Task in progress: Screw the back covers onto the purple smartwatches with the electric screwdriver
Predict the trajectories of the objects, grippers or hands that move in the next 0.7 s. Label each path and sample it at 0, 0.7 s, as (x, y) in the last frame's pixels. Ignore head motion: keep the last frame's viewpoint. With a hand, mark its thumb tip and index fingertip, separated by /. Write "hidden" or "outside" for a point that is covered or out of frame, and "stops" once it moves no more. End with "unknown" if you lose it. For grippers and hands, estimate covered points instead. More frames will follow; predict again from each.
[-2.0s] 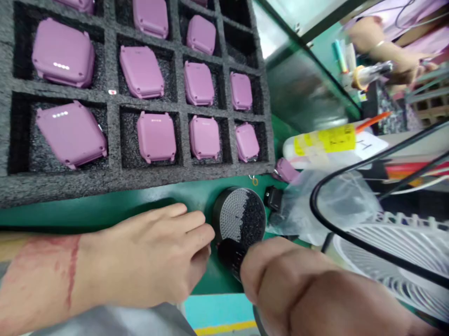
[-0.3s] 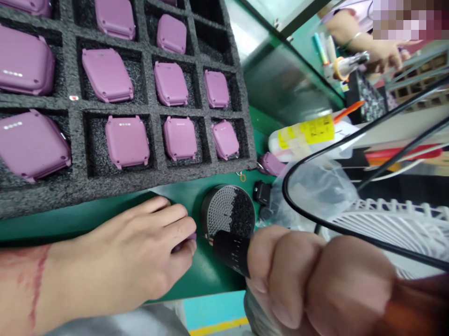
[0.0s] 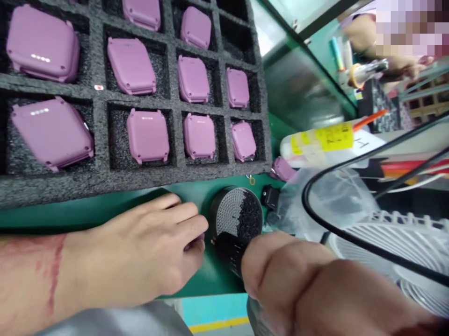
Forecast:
left hand: (190, 249)/(190, 250) (170, 261)/(196, 260)

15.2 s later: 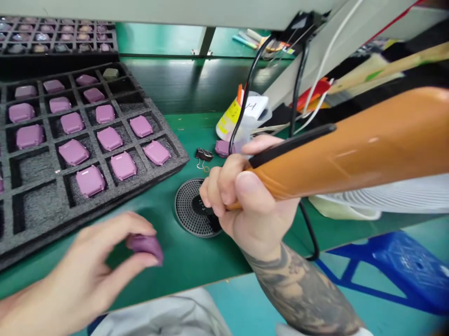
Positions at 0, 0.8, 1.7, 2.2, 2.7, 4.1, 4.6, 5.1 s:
orange electric screwdriver: (316, 163) (263, 162) hidden hidden (219, 190) (207, 213) (200, 215) (192, 217)
purple smartwatch: (146, 247) (164, 240) (173, 244) stops
left hand: (158, 253)/(158, 249) (165, 254)/(170, 240) (169, 253)/(172, 255) (173, 242)/(168, 253) (169, 254)/(174, 250) (169, 249)/(173, 247) (169, 250)/(173, 250) (170, 251)/(170, 253)
right hand: (231, 170)/(247, 154) (205, 173)/(220, 157) unknown

